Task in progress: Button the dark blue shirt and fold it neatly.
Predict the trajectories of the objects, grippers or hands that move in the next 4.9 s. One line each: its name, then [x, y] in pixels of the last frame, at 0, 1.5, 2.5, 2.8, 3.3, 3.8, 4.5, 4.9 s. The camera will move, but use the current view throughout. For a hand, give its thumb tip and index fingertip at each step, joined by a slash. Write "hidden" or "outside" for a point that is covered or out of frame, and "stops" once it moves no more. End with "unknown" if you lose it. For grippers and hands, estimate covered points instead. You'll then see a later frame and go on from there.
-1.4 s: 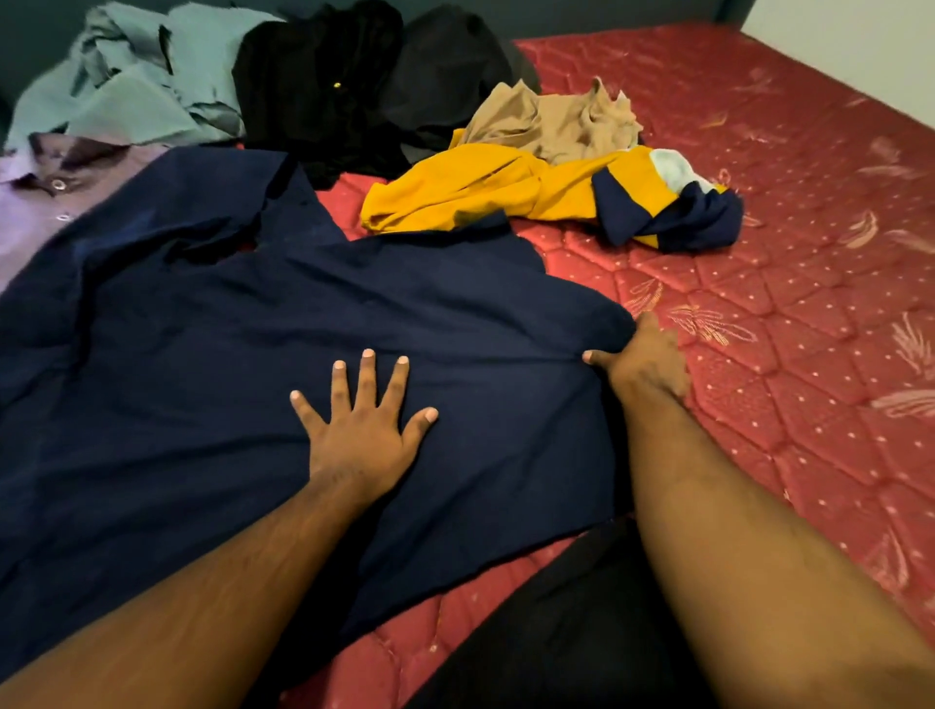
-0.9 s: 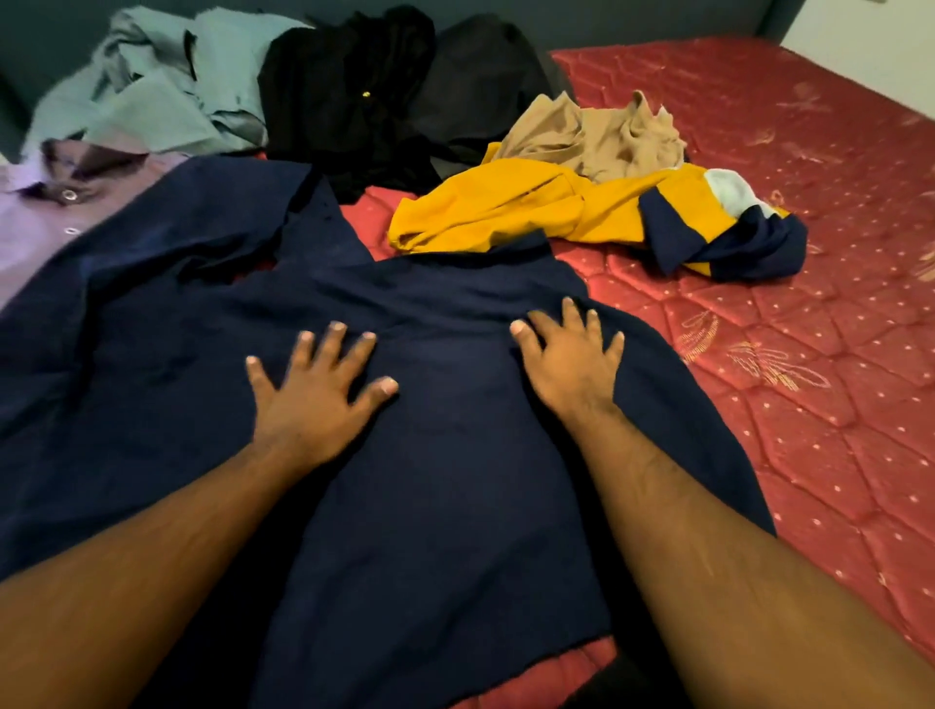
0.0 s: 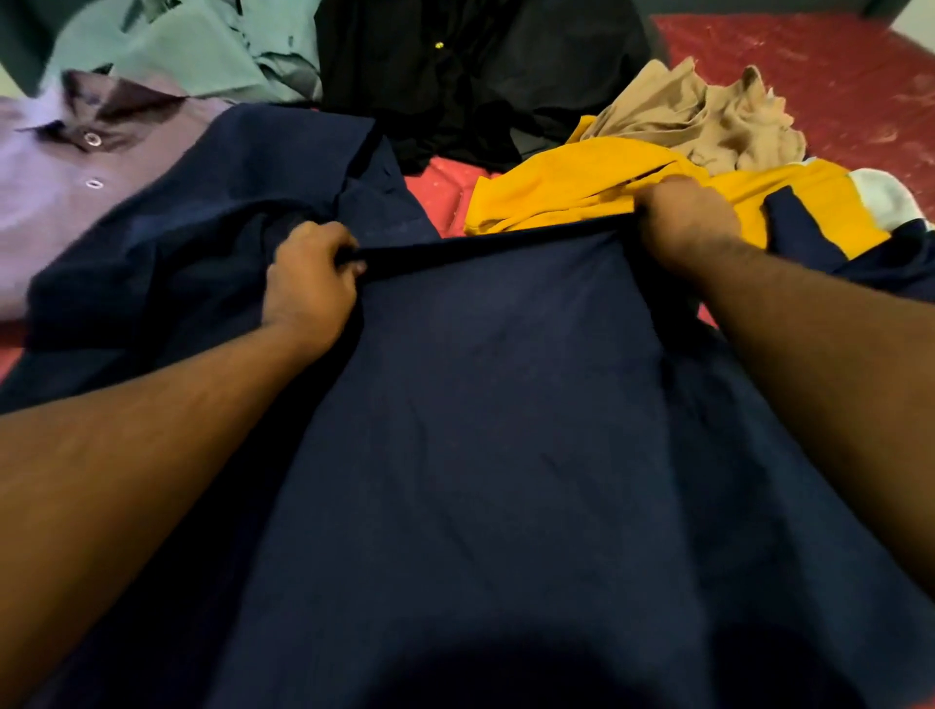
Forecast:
dark blue shirt: [394, 439] [332, 573] [369, 417] [317, 438] [346, 467] [390, 422] [365, 407] [365, 407]
left hand: [352, 262]/[352, 246] outside [215, 597]/[155, 449] outside unknown
right hand: [654, 212]/[647, 201] outside/[653, 662] [637, 468]/[614, 417] [449, 591]/[424, 513] outside/[373, 556] outside/[320, 589] [488, 591]/[518, 469] [696, 472]/[717, 411]

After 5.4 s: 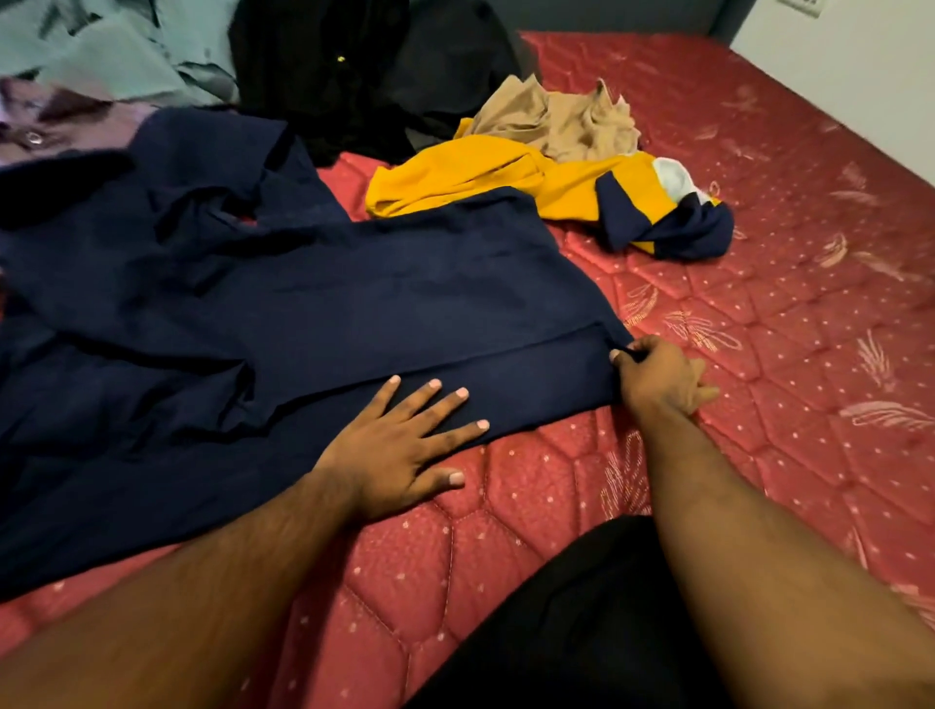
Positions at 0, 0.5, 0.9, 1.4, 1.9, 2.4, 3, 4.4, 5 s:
dark blue shirt: [285, 336] [282, 346] [282, 346] [282, 346] [282, 346] [282, 346] [302, 347] [252, 364] [248, 373]
left hand: [463, 473]/[481, 419] [465, 473]/[485, 416] [465, 472]/[482, 409] [482, 425]/[469, 366] [261, 521]/[231, 450] [33, 550]/outside [104, 452]/[31, 410] [221, 409]/[230, 405] [212, 474]/[210, 394]
right hand: [621, 352]/[632, 352] [520, 376]/[521, 391] [478, 377]/[484, 322] [497, 357]/[514, 310] [382, 411]/[397, 351] [326, 440]/[351, 374] [239, 276]/[226, 260] [129, 203]/[136, 150] [395, 177]/[384, 153]

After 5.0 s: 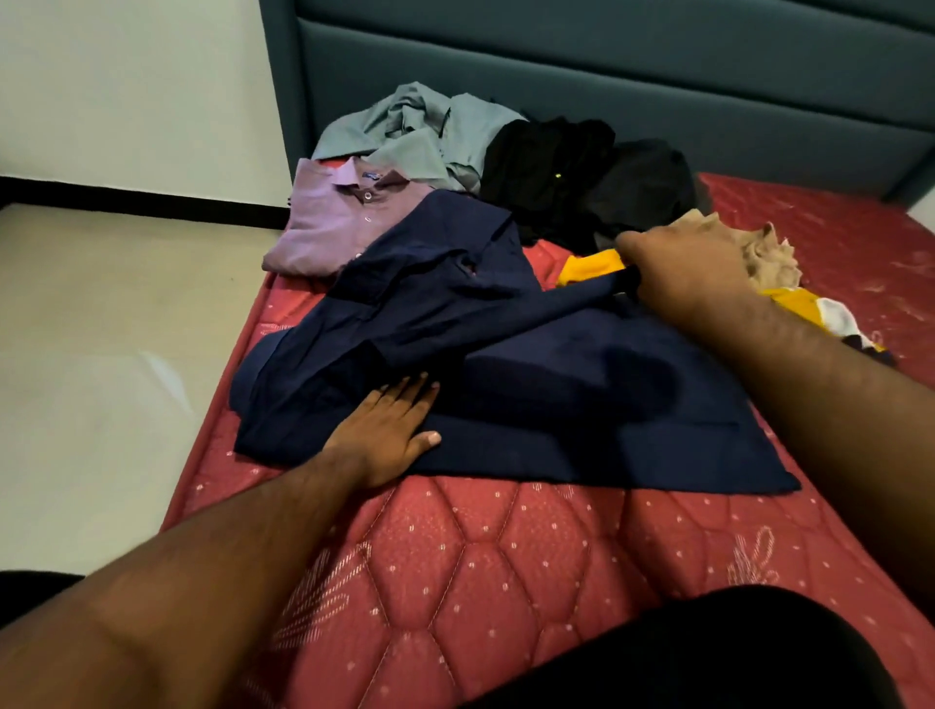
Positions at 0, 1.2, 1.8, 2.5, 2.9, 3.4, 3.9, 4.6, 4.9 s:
left hand: [436, 436]/[434, 383] [490, 456]/[501, 432] [498, 464]/[518, 437] [492, 471]/[522, 445] [546, 479]/[529, 448] [608, 481]/[613, 435] [596, 432]/[585, 388] [537, 405]/[532, 364] [486, 425]/[478, 374]
right hand: [639, 271]/[636, 255] [705, 437]/[712, 425] [725, 463]/[737, 457] [725, 466]/[756, 458] [726, 444]/[761, 451] [734, 466]/[773, 442] [615, 419]/[616, 398] [648, 410]/[673, 393] [607, 413]/[621, 383]

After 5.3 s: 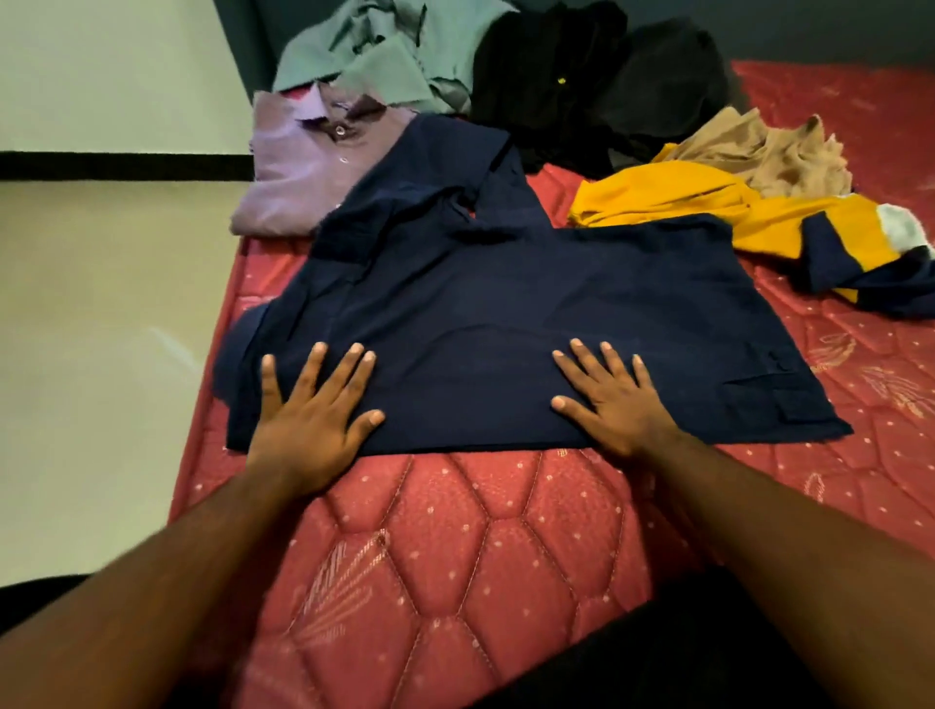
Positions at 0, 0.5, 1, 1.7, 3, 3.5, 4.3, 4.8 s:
dark blue shirt: [497, 322] [497, 322] [490, 334] [498, 325] [515, 334] [504, 380] [501, 442] [490, 412]
left hand: [380, 409]/[364, 358] [287, 426]/[280, 386] [258, 437]/[266, 418] [500, 387]/[481, 335] [344, 452]/[352, 398] [299, 503]/[325, 445] [499, 491]/[519, 442] [455, 412]/[455, 355]
right hand: [559, 399]/[561, 349] [426, 429]/[432, 365] [466, 441]/[482, 363] [694, 379]/[699, 345] [695, 429]/[670, 373] [704, 485]/[670, 425] [668, 482]/[646, 439] [582, 414]/[582, 369]

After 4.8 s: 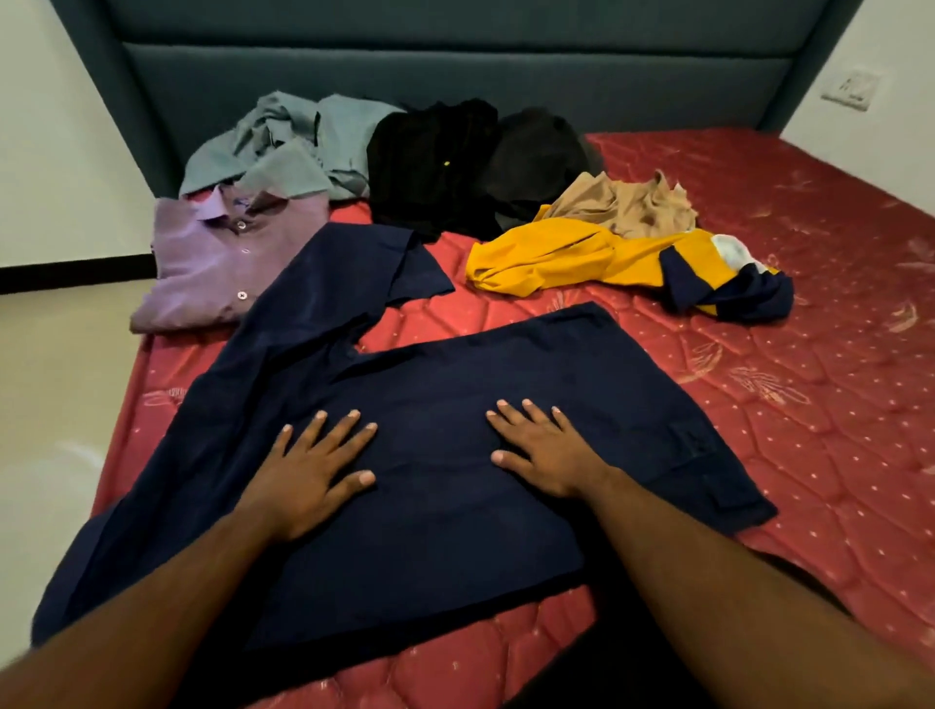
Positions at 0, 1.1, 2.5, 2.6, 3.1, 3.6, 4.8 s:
dark blue shirt: [402, 468] [415, 504] [463, 503] [463, 503] [472, 508] [477, 500] [392, 517]
left hand: [360, 475]/[364, 417] [376, 474]/[360, 461] [525, 436]/[512, 400] [526, 436]/[518, 400] [578, 457]/[581, 412] [580, 463]/[583, 422] [268, 409]/[281, 368]
right hand: [495, 453]/[491, 410] [637, 401]/[625, 397] [689, 325]/[693, 337] [697, 331]/[702, 358] [640, 386]/[647, 386] [661, 351]/[647, 376] [478, 389]/[461, 346]

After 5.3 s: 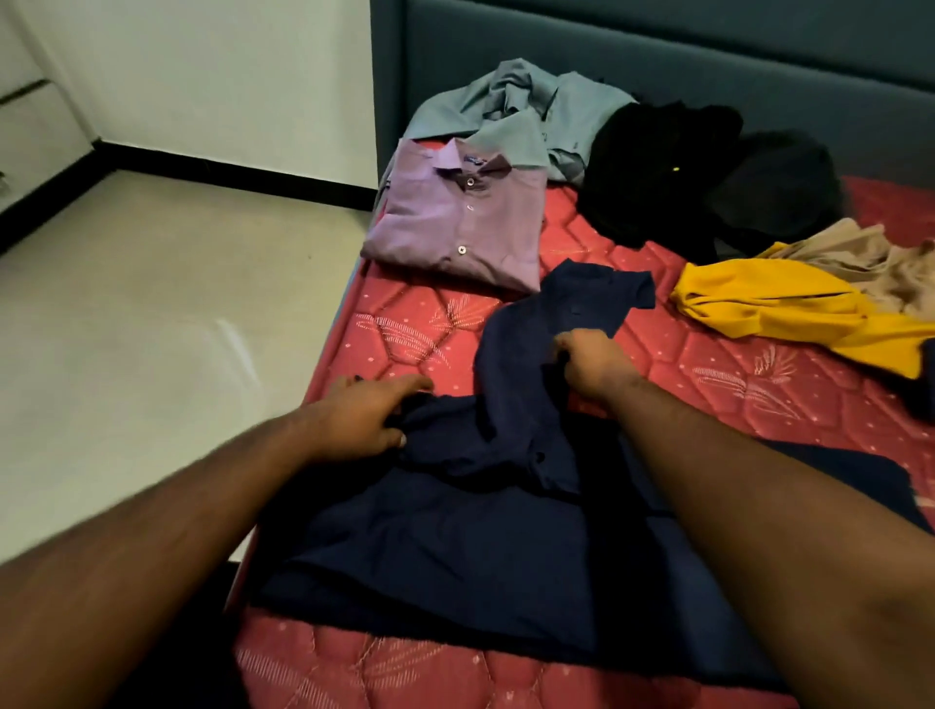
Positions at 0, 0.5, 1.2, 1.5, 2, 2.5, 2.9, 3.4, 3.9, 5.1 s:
dark blue shirt: [548, 519] [561, 534] [575, 544] [575, 546] [587, 540] [585, 529] [585, 529] [585, 529] [585, 529] [571, 514]
left hand: [401, 433]/[433, 370] [398, 423]/[419, 379] [382, 396]/[345, 373] [364, 379]/[354, 344] [436, 385]/[436, 358] [426, 407]/[401, 363] [564, 453]/[549, 403] [677, 460]/[642, 406] [621, 475]/[583, 407] [580, 508]/[586, 491]
right hand: [572, 364]/[553, 363] [564, 335]/[559, 314] [500, 474]/[497, 457] [516, 501]/[532, 513] [544, 456]/[533, 459] [602, 477]/[619, 426] [742, 478]/[772, 441] [808, 455]/[841, 436] [678, 463]/[686, 413] [851, 573]/[841, 533]

